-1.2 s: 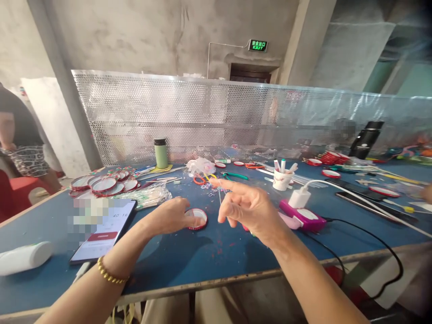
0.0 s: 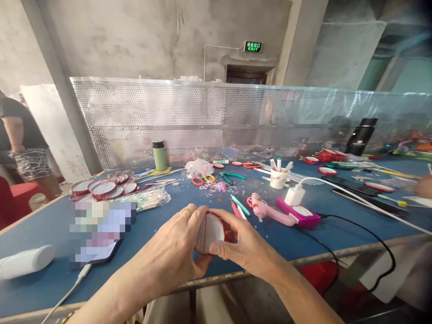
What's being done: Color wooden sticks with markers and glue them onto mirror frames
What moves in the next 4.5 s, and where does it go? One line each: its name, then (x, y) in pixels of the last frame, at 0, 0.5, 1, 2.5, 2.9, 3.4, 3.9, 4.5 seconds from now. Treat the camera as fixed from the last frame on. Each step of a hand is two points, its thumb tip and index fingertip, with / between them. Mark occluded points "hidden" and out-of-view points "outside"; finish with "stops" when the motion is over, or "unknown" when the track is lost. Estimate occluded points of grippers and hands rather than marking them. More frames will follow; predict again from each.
round red-rimmed mirror frame: (209, 233) (195, 219) (192, 221) (193, 227) (193, 227) (200, 239) (193, 243) (188, 244)
left hand: (200, 247)/(213, 213) (195, 231)/(193, 199) (195, 233)/(190, 201) (189, 224)/(187, 239) (189, 224)/(188, 239) (193, 233)/(194, 249) (188, 237)/(180, 256) (183, 238)/(174, 258)
right hand: (209, 247)/(201, 217) (208, 229)/(207, 226) (208, 231)/(207, 225) (217, 234)/(214, 234) (214, 234)/(211, 235) (213, 233)/(208, 235) (252, 195)/(249, 200) (218, 181)/(217, 185)

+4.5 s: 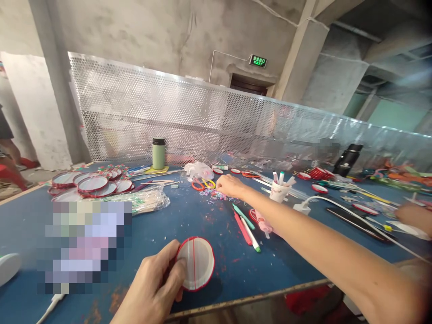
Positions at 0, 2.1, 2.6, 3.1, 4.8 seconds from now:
round red-rimmed mirror frame: (195, 264) hidden hidden (195, 266) (180, 253)
right hand: (222, 189)/(219, 193) (217, 187)/(219, 185) (215, 187)/(216, 182) (221, 180)/(223, 182) unknown

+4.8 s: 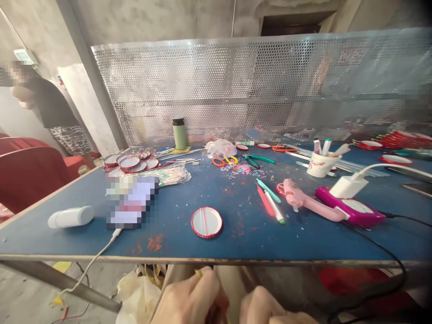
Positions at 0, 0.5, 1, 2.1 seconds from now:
round red-rimmed mirror frame: (207, 222) (204, 222) (205, 246) (219, 305)

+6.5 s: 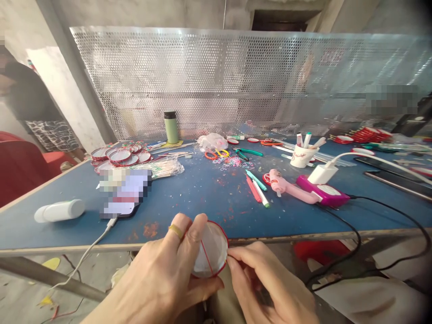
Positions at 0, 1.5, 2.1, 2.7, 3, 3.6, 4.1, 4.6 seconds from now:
round red-rimmed mirror frame: (209, 249) (217, 259) (223, 244) (216, 247) (213, 242) (211, 248) (212, 254) (206, 283)
pale blue rubber band: hidden hidden hidden (220, 246) (216, 242) hidden hidden (205, 280)
yellow rubber band: hidden hidden hidden (227, 249) (221, 242) (217, 249) (220, 255) (205, 288)
left hand: (212, 265)/(204, 218) (221, 292)/(220, 223) (202, 243)/(209, 251) (181, 255)/(203, 235) (185, 251)/(204, 235) (183, 255)/(202, 238) (188, 252)/(208, 242) (202, 252)/(212, 261)
right hand: (234, 262)/(224, 259) (240, 251)/(228, 238) (245, 249)/(238, 235) (254, 251)/(237, 244) (236, 270)/(226, 270) (225, 268)/(215, 265) (237, 266)/(221, 262) (221, 274)/(214, 287)

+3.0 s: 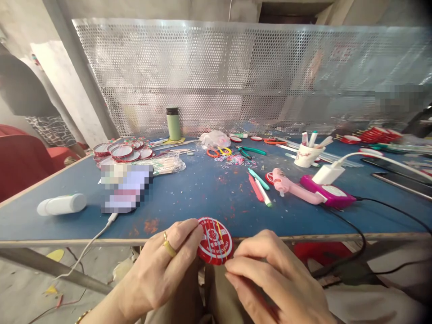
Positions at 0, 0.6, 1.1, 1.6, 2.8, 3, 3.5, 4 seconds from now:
round red-rimmed mirror frame: (214, 240) (212, 246) (213, 253) (206, 281) (207, 294) (207, 293) (205, 286) (205, 289)
pale blue rubber band: (217, 240) hidden hidden (205, 278) (205, 277) (204, 276) (202, 287) (203, 296)
yellow rubber band: (222, 240) (218, 247) (220, 253) (205, 286) (205, 302) (205, 299) (202, 295) (204, 300)
left hand: (185, 248)/(204, 232) (183, 252)/(203, 235) (188, 249)/(208, 240) (203, 250)/(212, 259) (202, 253)/(213, 270) (201, 254)/(213, 267) (198, 254)/(213, 262) (197, 256)/(211, 265)
right hand: (237, 269)/(226, 269) (226, 267)/(215, 263) (238, 265)/(222, 260) (222, 273)/(214, 285) (223, 261)/(217, 289) (220, 260)/(216, 286) (220, 275)/(217, 301) (226, 275)/(223, 306)

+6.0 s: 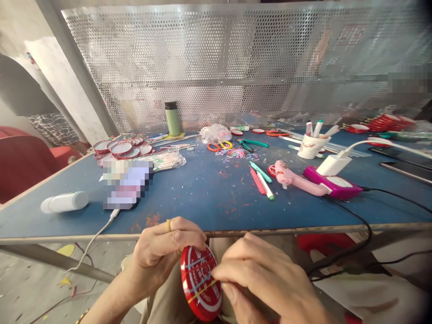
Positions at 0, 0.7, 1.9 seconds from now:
round red-rimmed mirror frame: (200, 283) (196, 279) (211, 204)
left hand: (195, 248)/(208, 251) (185, 243)/(203, 245) (203, 197)/(196, 208)

